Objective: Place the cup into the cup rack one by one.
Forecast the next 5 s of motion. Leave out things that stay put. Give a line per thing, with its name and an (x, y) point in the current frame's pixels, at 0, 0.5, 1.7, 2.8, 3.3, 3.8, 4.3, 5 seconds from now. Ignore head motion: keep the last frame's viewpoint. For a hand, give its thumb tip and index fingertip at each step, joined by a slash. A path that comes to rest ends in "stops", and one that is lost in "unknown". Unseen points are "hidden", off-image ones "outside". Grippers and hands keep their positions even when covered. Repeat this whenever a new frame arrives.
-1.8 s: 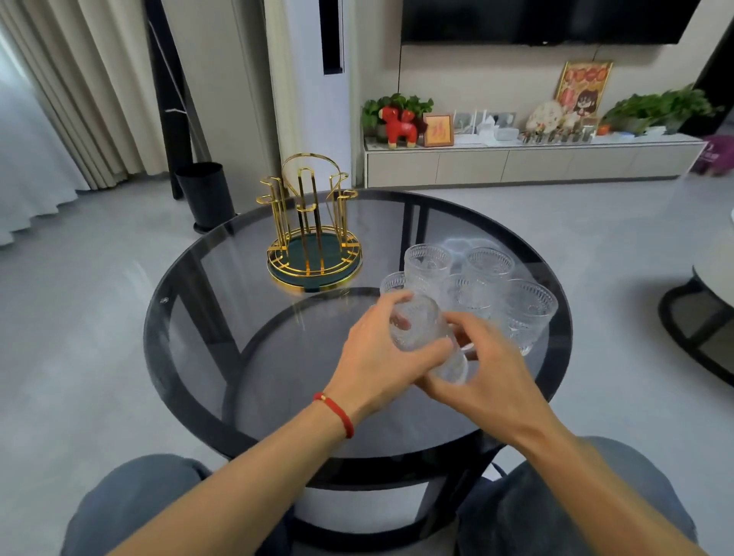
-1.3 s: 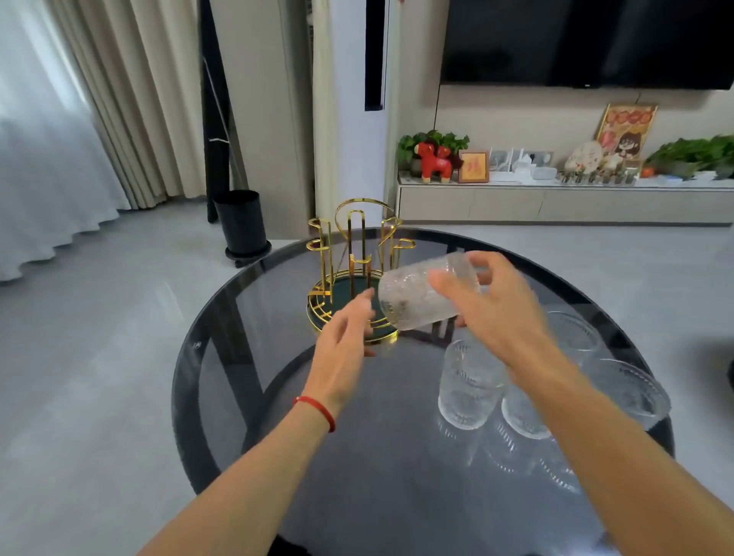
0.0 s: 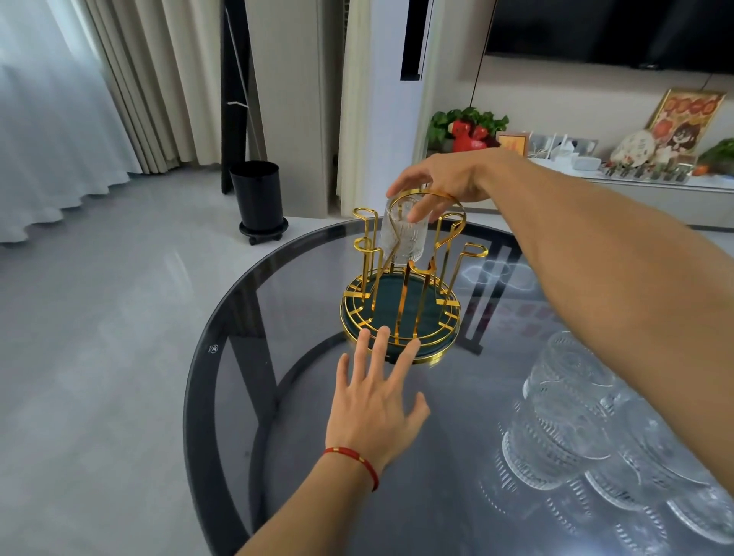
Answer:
clear ribbed glass cup: (553, 437) (553, 437) (510, 440) (370, 166) (361, 237) (361, 241) (368, 241) (368, 241)
clear ribbed glass cup: (568, 367) (568, 367) (568, 367) (568, 367) (568, 367) (568, 367) (568, 367) (531, 386)
left hand: (425, 389)/(414, 336) (422, 388)/(413, 335) (563, 502)/(526, 395) (420, 390)/(400, 332) (421, 387)/(399, 331) (418, 387)/(400, 332) (415, 392)/(397, 337) (483, 428)/(471, 347)
right hand: (410, 221)/(389, 197) (498, 183)/(481, 195) (494, 503)/(505, 375) (358, 142)/(380, 103) (343, 233)/(354, 191) (366, 239)/(367, 192) (543, 415)/(541, 368) (512, 406)/(541, 340)

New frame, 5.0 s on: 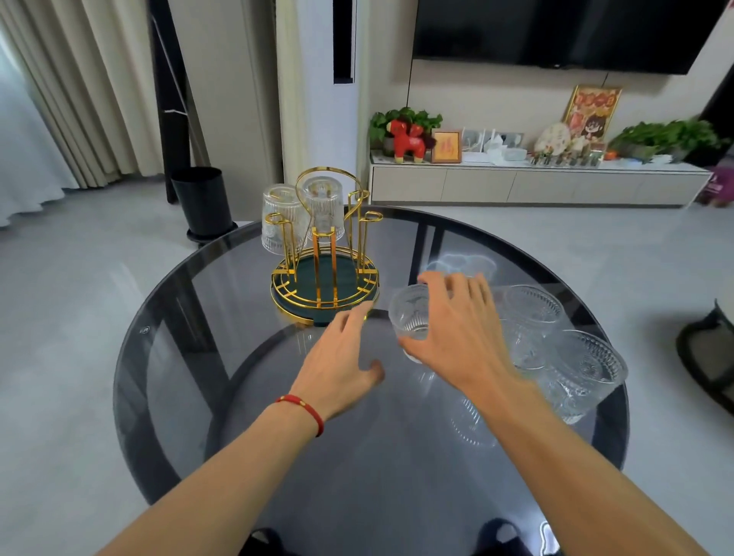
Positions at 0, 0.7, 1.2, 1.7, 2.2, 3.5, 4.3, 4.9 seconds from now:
clear ribbed glass cup: (417, 321) (367, 300) (444, 232) (387, 175) (359, 194) (362, 216) stops
clear ribbed glass cup: (522, 351) (522, 351) (522, 351) (522, 351) (522, 351) (522, 351) (412, 325) (350, 235)
left hand: (384, 362)/(371, 296) (378, 300)/(353, 286) (354, 342)/(346, 313) (350, 340)/(339, 302) (347, 336)/(335, 299) (406, 348)/(405, 316) (430, 339)/(408, 289) (326, 310)/(337, 298)
right hand: (402, 338)/(423, 282) (391, 296)/(386, 294) (446, 212)/(477, 194) (379, 162)/(397, 132) (362, 202)/(358, 165) (489, 366)/(507, 318) (398, 361)/(416, 286) (352, 231)/(378, 179)

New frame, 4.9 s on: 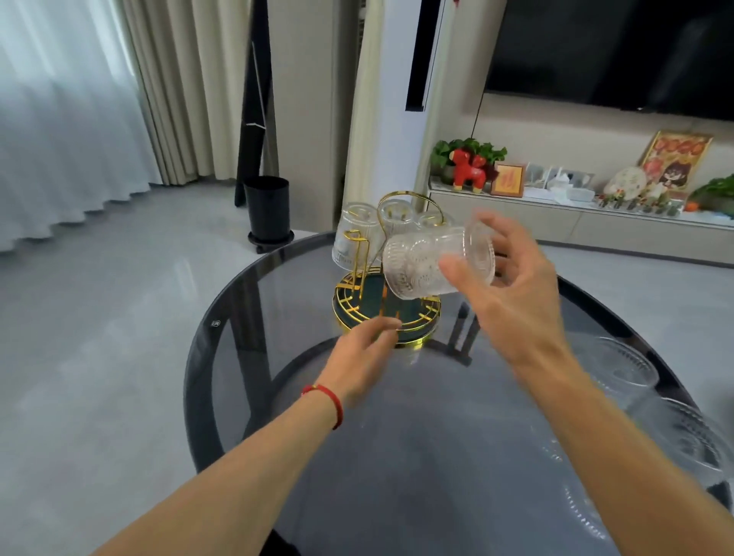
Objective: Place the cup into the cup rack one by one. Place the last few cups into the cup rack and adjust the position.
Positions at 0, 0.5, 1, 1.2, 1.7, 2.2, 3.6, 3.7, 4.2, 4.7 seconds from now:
clear ribbed glass cup: (437, 260) (365, 227) (353, 264) stops
clear ribbed glass cup: (679, 445) (679, 445) (679, 445) (679, 445) (679, 445) (695, 470) (527, 356) (536, 338) (502, 248) (470, 230)
left hand: (393, 331)/(404, 321) (396, 375)/(398, 328) (398, 375)/(402, 330) (394, 377)/(408, 336) (434, 386)/(447, 350) (479, 434)/(489, 393) (429, 359)/(417, 328) (423, 378)/(406, 329) stops
right hand: (445, 258)/(477, 209) (352, 210)/(384, 174) (338, 244)/(366, 231) (347, 246)/(369, 234) (555, 366)/(559, 333) (634, 448)/(704, 406) (523, 343)/(546, 326) (528, 325)/(559, 305) (488, 230)/(534, 211) (464, 211)/(507, 192)

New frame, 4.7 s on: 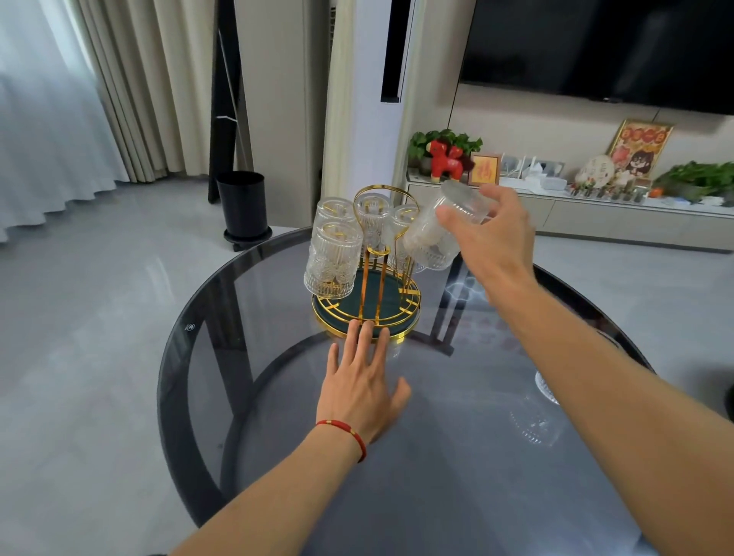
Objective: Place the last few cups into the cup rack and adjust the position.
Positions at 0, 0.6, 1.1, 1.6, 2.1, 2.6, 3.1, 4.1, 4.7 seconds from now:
clear ribbed glass cup: (445, 225) (416, 265) (427, 275) stops
clear ribbed glass cup: (550, 384) (550, 384) (550, 384) (579, 367) (461, 372) (427, 274) (381, 253) (375, 277) (375, 277)
left hand: (406, 371)/(383, 323) (405, 372)/(381, 332) (414, 382)/(406, 354) (444, 390)/(444, 359) (479, 372)/(449, 327) (389, 317)/(386, 313) (395, 373)/(383, 325) (409, 375)/(397, 331) (411, 375)/(395, 333)
right hand: (440, 205)/(482, 184) (398, 260)/(432, 222) (477, 367)/(478, 333) (554, 366)/(612, 350) (433, 408)/(453, 330) (430, 275)/(459, 229) (364, 248)/(391, 204) (428, 292)/(423, 238) (435, 282)/(429, 236)

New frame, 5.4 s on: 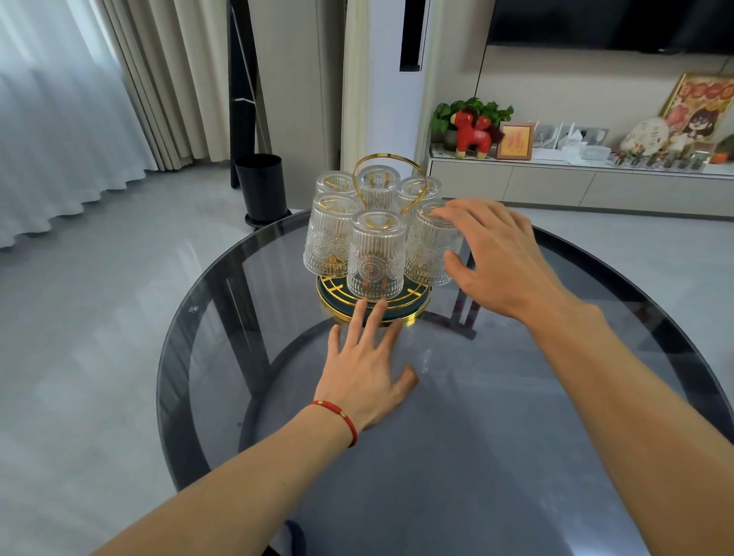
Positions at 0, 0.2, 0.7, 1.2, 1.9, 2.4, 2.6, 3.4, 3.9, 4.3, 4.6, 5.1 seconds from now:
clear ribbed glass cup: (432, 243) (433, 243) (423, 231) stops
left hand: (415, 360)/(399, 316) (414, 360)/(398, 317) (416, 362)/(398, 317) (408, 362)/(397, 318) (409, 359)/(399, 318) (408, 358)/(396, 317) (405, 355)/(394, 316) (402, 350)/(387, 310) stops
right hand: (451, 251)/(436, 212) (452, 247)/(439, 211) (453, 201)/(445, 181) (436, 152)/(416, 178) (431, 153)/(414, 185) (436, 116)/(421, 147) (386, 112)/(382, 146) (351, 98)/(367, 176) (354, 107)/(374, 165) (356, 114)/(360, 153) (342, 124)/(345, 162) (354, 112)/(369, 167)

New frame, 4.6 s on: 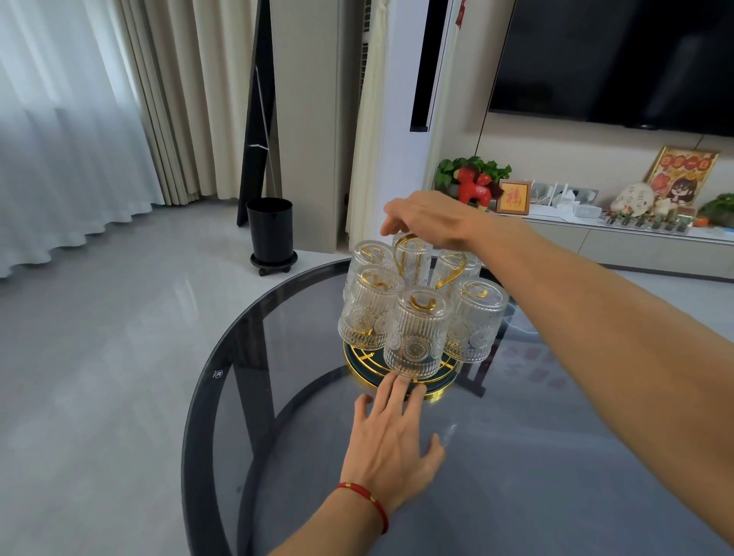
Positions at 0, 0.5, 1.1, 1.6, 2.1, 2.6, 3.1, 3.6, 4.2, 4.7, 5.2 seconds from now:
left hand: (440, 432)/(421, 383) (438, 432)/(421, 384) (439, 432)/(421, 385) (438, 430)/(422, 383) (438, 429)/(421, 383) (438, 430)/(420, 383) (436, 431)/(421, 384) (438, 432)/(421, 386) (434, 433)/(420, 388) (436, 434)/(426, 399) (436, 433)/(425, 395)
right hand: (389, 205)/(385, 236) (400, 194)/(404, 238) (397, 186)/(389, 230) (369, 210)/(367, 253) (362, 212)/(363, 250) (393, 182)/(382, 209) (363, 289)/(385, 270) (344, 296)/(380, 259) (364, 294)/(390, 254) (402, 334)/(405, 281) (422, 337)/(416, 275)

